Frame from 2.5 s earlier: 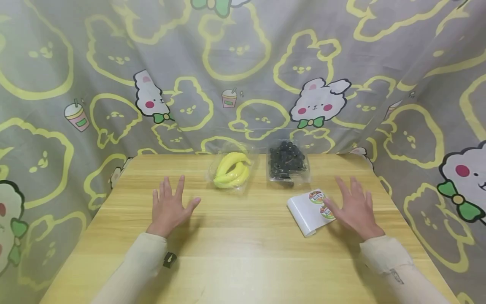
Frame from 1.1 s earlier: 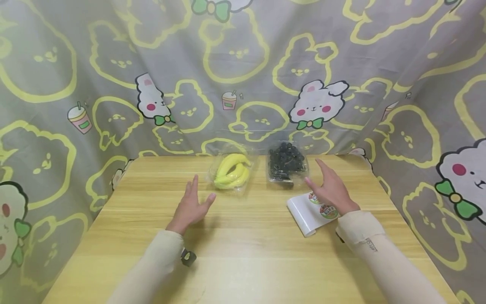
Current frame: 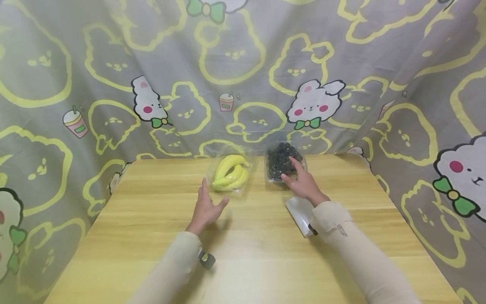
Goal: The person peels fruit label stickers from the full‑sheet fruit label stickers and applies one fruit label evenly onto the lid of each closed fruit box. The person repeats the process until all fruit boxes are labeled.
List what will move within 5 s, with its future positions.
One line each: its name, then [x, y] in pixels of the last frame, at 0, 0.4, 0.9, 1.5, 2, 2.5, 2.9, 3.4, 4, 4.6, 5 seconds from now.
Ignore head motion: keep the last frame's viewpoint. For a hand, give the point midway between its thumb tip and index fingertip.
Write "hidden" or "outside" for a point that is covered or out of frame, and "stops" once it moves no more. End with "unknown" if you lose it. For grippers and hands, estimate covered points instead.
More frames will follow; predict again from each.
right hand: [288, 165] [283, 166] [278, 167] [274, 166] [268, 164] [262, 162] [260, 162] [257, 164] [257, 165] [256, 167] [255, 169]

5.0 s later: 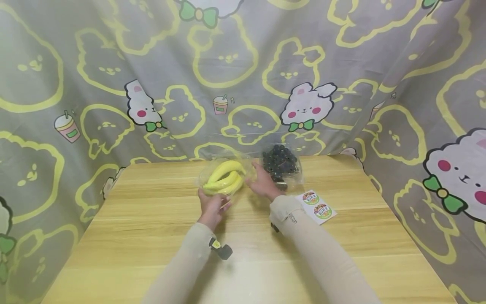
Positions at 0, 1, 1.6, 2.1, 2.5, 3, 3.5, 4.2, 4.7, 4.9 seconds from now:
left hand: [212, 194] [203, 197] [197, 197] [197, 196] [195, 198] [196, 197] [194, 197] stops

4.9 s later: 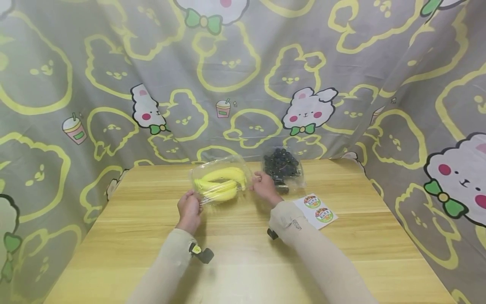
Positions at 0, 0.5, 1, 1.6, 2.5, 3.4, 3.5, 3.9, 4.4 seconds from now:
clear plastic box of bananas: [220, 181] [222, 184] [225, 186] [226, 190] [229, 198] [230, 206] [230, 206] [230, 208] [230, 210]
left hand: [196, 195] [197, 196] [197, 197] [197, 199] [195, 208] [196, 215] [196, 216] stops
right hand: [255, 176] [256, 179] [259, 184] [261, 190] [264, 203] [264, 212] [264, 213] [264, 215] [264, 217]

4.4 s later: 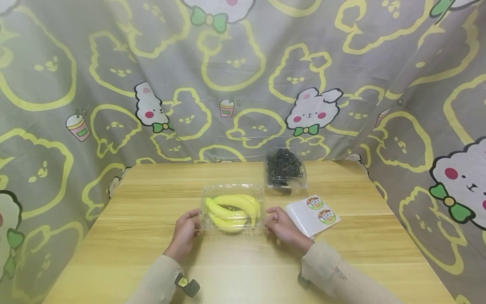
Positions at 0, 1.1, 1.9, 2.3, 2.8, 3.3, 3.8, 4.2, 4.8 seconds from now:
left hand: [198, 219] [195, 221] [186, 206] [204, 199] [238, 199] [263, 204] [287, 216] [297, 222] [303, 222]
right hand: [267, 218] [267, 220] [275, 217] [281, 216] [288, 217] [302, 212] [313, 210] [316, 203] [315, 203]

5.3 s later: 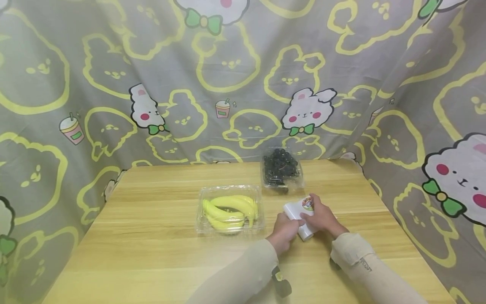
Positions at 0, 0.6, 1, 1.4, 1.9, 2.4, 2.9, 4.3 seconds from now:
white sticker backing sheet: [302, 216] [301, 217] [302, 225] [300, 226] [298, 227] [296, 228] [297, 230] [300, 232]
round colorful fruit label sticker: [308, 203] [303, 208] [302, 211] stops
left hand: [303, 220] [300, 220] [301, 221] [299, 218] [294, 218] [287, 220] [287, 220] [293, 220]
right hand: [308, 205] [305, 208] [304, 210] [302, 211] [300, 212] [302, 213] stops

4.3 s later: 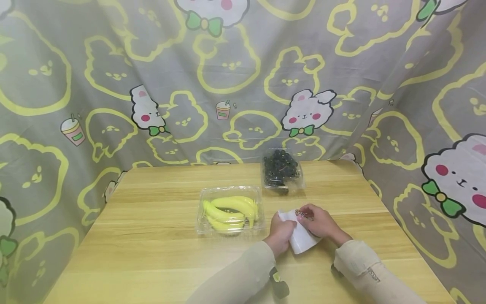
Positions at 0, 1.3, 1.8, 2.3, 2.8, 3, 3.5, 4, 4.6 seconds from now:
right hand: [301, 216] [302, 221] [304, 221] [306, 218] [309, 217] [311, 216] [313, 215] [315, 213] [316, 211]

